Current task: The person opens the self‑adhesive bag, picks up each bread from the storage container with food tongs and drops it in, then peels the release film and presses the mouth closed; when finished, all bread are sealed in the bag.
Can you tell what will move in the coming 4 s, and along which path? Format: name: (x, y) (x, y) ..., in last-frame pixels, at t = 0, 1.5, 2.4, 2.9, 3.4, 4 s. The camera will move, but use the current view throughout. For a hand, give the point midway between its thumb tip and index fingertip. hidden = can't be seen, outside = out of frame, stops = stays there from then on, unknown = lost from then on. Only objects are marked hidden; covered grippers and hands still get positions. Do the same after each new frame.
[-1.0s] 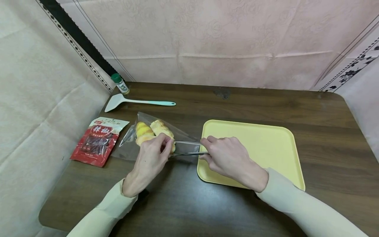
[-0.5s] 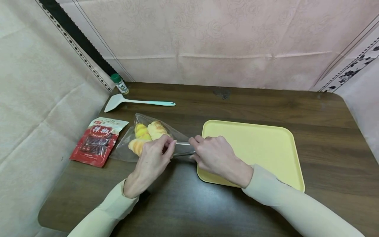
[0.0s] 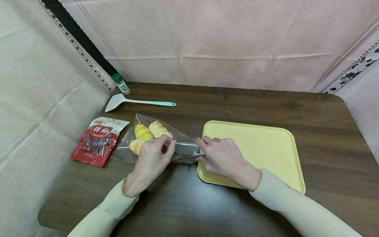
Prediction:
metal food tongs: (191, 150) (274, 159) (324, 150) (324, 150) (322, 152) (318, 158)
right hand: (198, 152) (278, 172) (330, 152) (324, 159) (322, 162) (293, 153)

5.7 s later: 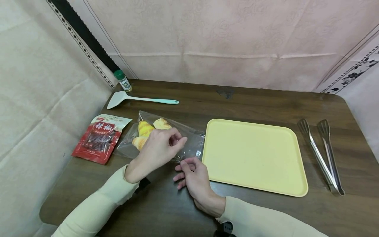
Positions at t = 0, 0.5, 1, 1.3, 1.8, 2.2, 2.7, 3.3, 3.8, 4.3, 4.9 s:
clear self-adhesive plastic bag: (160, 138) (167, 142) (164, 143) (164, 143) (162, 139) (167, 134) (168, 133) (165, 137) (167, 135) (171, 134) (172, 137)
orange-striped croissant bread: (141, 144) (141, 144) (141, 144) (141, 144) (151, 153) (160, 155) (165, 151) (160, 157) (166, 153) (165, 156) (170, 153)
yellow oval bread: (146, 129) (146, 129) (147, 132) (147, 133) (148, 136) (150, 144) (157, 147) (155, 159) (155, 159) (158, 160) hidden
pale rectangular ridged bread: (163, 125) (163, 125) (163, 125) (163, 125) (162, 133) (159, 132) (152, 136) (145, 147) (150, 145) (151, 148) (152, 148)
left hand: (181, 141) (190, 118) (195, 130) (192, 131) (182, 113) (164, 101) (137, 104) (126, 114) (136, 111) (141, 113) (148, 116)
right hand: (180, 162) (179, 163) (178, 164) (176, 163) (180, 165) (196, 150) (204, 130) (201, 118) (203, 119) (208, 116) (209, 110)

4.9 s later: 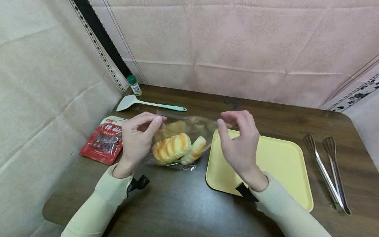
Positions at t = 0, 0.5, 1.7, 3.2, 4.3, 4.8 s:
clear self-adhesive plastic bag: (182, 141) (175, 145) (176, 148) (175, 145) (180, 144) (180, 142)
orange-striped croissant bread: (194, 151) hidden (188, 160) hidden (194, 149) (195, 149)
thin clear release film strip: hidden hidden hidden (175, 120) (191, 121) (201, 119)
left hand: (161, 119) (166, 121) (170, 126) (169, 123) (167, 120) (165, 119)
right hand: (219, 117) (170, 125) (175, 119) (177, 121) (201, 121) (215, 120)

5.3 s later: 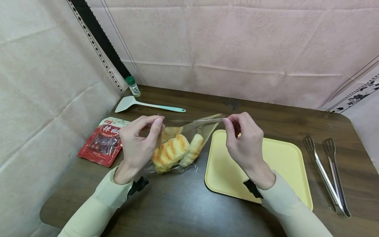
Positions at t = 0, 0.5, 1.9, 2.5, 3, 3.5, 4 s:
thin clear release film strip: (208, 120) (216, 121) (235, 122) (245, 125) (250, 126) (256, 128) (258, 131)
right hand: (226, 121) (235, 122) (261, 123) (275, 126) (282, 129) (290, 131) (291, 133)

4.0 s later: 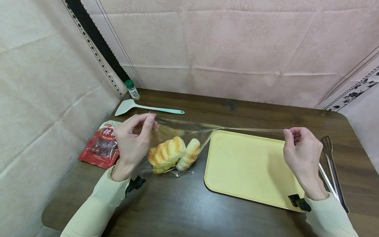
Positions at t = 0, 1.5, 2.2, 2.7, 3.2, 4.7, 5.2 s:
yellow oval bread: (161, 169) (161, 167) (161, 167) (160, 167) (168, 165) stops
thin clear release film strip: (254, 130) (252, 158) (255, 155) (259, 151) stops
right hand: (287, 132) (278, 149) (219, 134) (205, 133) (209, 131) (211, 132) (215, 133)

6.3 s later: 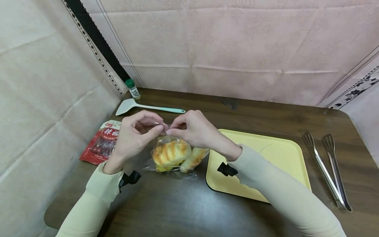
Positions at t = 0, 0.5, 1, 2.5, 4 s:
right hand: (166, 134) (171, 135) (183, 137) (210, 136) unknown

